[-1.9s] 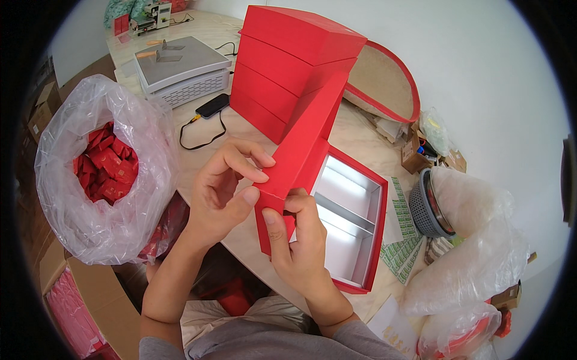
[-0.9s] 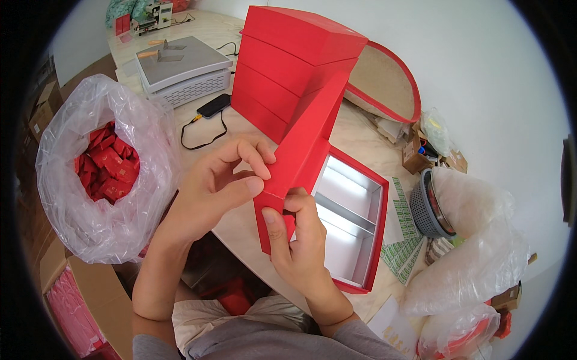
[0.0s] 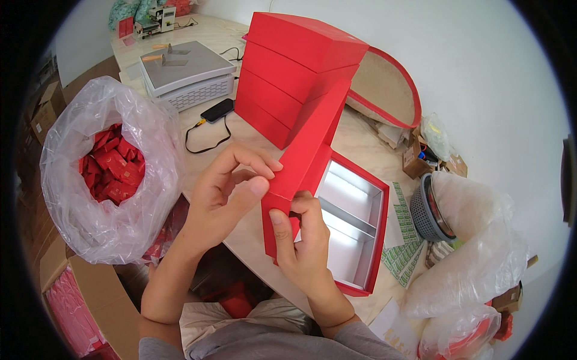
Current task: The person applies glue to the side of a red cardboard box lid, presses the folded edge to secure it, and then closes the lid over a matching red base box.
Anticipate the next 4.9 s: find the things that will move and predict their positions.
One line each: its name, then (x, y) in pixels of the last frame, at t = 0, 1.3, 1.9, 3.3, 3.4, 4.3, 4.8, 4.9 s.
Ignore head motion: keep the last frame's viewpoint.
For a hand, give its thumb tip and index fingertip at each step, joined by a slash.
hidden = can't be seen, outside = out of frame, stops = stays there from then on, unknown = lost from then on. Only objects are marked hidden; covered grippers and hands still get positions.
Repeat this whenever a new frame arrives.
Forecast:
red gift box with hinged lid: (327, 194) (326, 193) (325, 193) (332, 194) (334, 193) (343, 186) stops
left hand: (263, 189)/(266, 174) (267, 204)/(272, 181) (265, 197)/(271, 183) (268, 200)/(270, 184) (269, 201)/(271, 182) (268, 204)/(260, 177) (274, 204)/(263, 176) (276, 204)/(264, 177)

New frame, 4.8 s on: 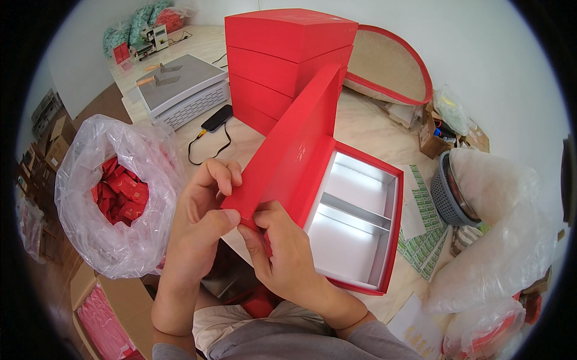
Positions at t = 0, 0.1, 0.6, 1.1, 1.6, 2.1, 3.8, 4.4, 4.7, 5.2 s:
left hand: (236, 218)/(224, 191) (237, 219)/(225, 191) (233, 213)/(223, 191) (243, 214)/(231, 195) (229, 195)/(229, 188) (243, 205)/(233, 188) (218, 179)/(242, 170) (253, 226)/(248, 188) (256, 225)/(251, 189) (260, 228)/(255, 192)
right hand: (244, 227)/(252, 219) (244, 228)/(252, 220) (245, 228)/(252, 219) (245, 227)/(252, 220) (244, 227)/(252, 219) (244, 227)/(252, 218) (248, 226)/(254, 217) (261, 229)/(265, 215) (267, 234)/(261, 227) (278, 225)/(283, 215)

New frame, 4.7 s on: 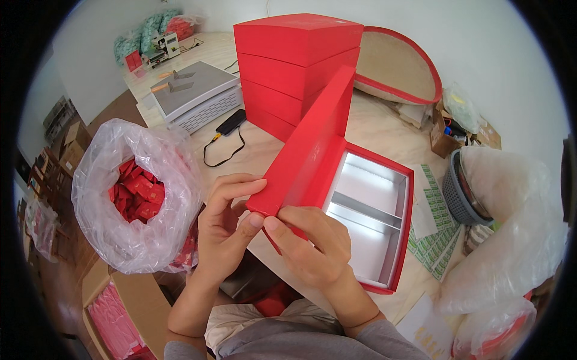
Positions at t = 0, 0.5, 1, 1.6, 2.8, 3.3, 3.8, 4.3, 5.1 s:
left hand: (264, 218)/(260, 184) (268, 220)/(264, 186) (280, 227)/(276, 192) (277, 227)/(271, 192) unknown
right hand: (275, 227)/(268, 218) (284, 217)/(288, 207) (291, 224)/(295, 214) (292, 232)/(289, 215) (299, 233)/(296, 219) (301, 232)/(299, 220) (289, 234)/(289, 212) (284, 239)/(292, 206) (312, 228)/(308, 191)

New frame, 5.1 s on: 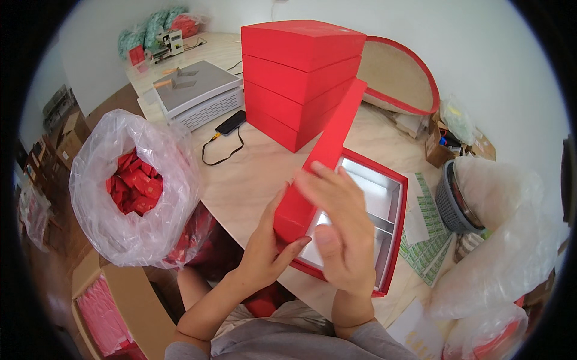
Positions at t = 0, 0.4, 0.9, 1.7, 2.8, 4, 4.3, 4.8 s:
red gift box with hinged lid: (335, 191) (334, 202) (337, 212) (321, 207) (316, 202) (309, 203) stops
left hand: (306, 243)/(284, 191) (313, 241)/(293, 187) (337, 254)/(336, 203) (284, 217)/(285, 172) (294, 228)/(296, 178) stops
right hand: (313, 222)/(311, 187) (384, 203)/(370, 187) (382, 227)/(358, 251) (324, 324)/(324, 319) (306, 224)/(316, 207) (315, 224)/(325, 217) (321, 222)/(322, 216) (307, 223)/(313, 216)

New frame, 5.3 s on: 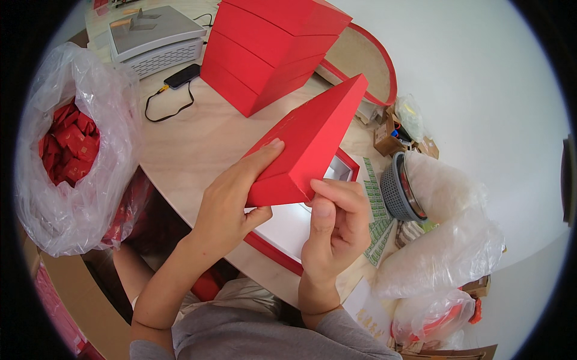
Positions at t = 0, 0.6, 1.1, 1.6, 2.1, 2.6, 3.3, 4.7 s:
red gift box with hinged lid: (291, 175) (295, 175) (307, 177) (306, 175) (309, 177) (319, 177) (273, 149) (265, 179)
right hand: (296, 201)/(312, 192) (273, 194)/(308, 151) (377, 211)/(330, 154) (301, 216)/(292, 165) (341, 201)/(304, 167) (335, 174)/(325, 140) (399, 169)/(390, 149) (309, 150)/(324, 121)

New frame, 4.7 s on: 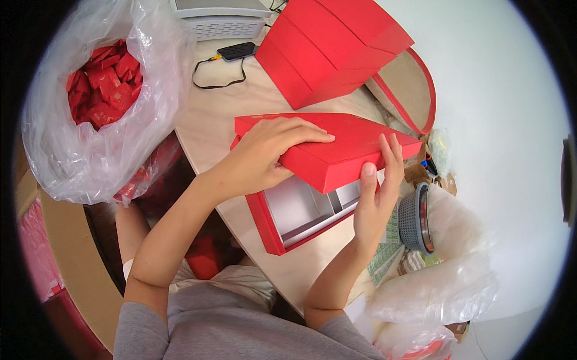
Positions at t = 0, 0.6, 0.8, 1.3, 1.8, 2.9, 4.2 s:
red gift box with hinged lid: (316, 178) (300, 167) (297, 165) (294, 141) (305, 146) (293, 190) (292, 193)
left hand: (292, 166)/(327, 140) (288, 153)/(325, 129) (292, 139)/(315, 114) (280, 97)/(272, 81) (264, 115)/(255, 106) (243, 216)/(223, 184) (229, 225)/(218, 190)
right hand: (366, 163)/(383, 139) (316, 179)/(368, 133) (307, 171)/(371, 130) (355, 182)/(353, 183) (327, 195)/(332, 196) (382, 212)/(375, 205) (379, 214)/(373, 212)

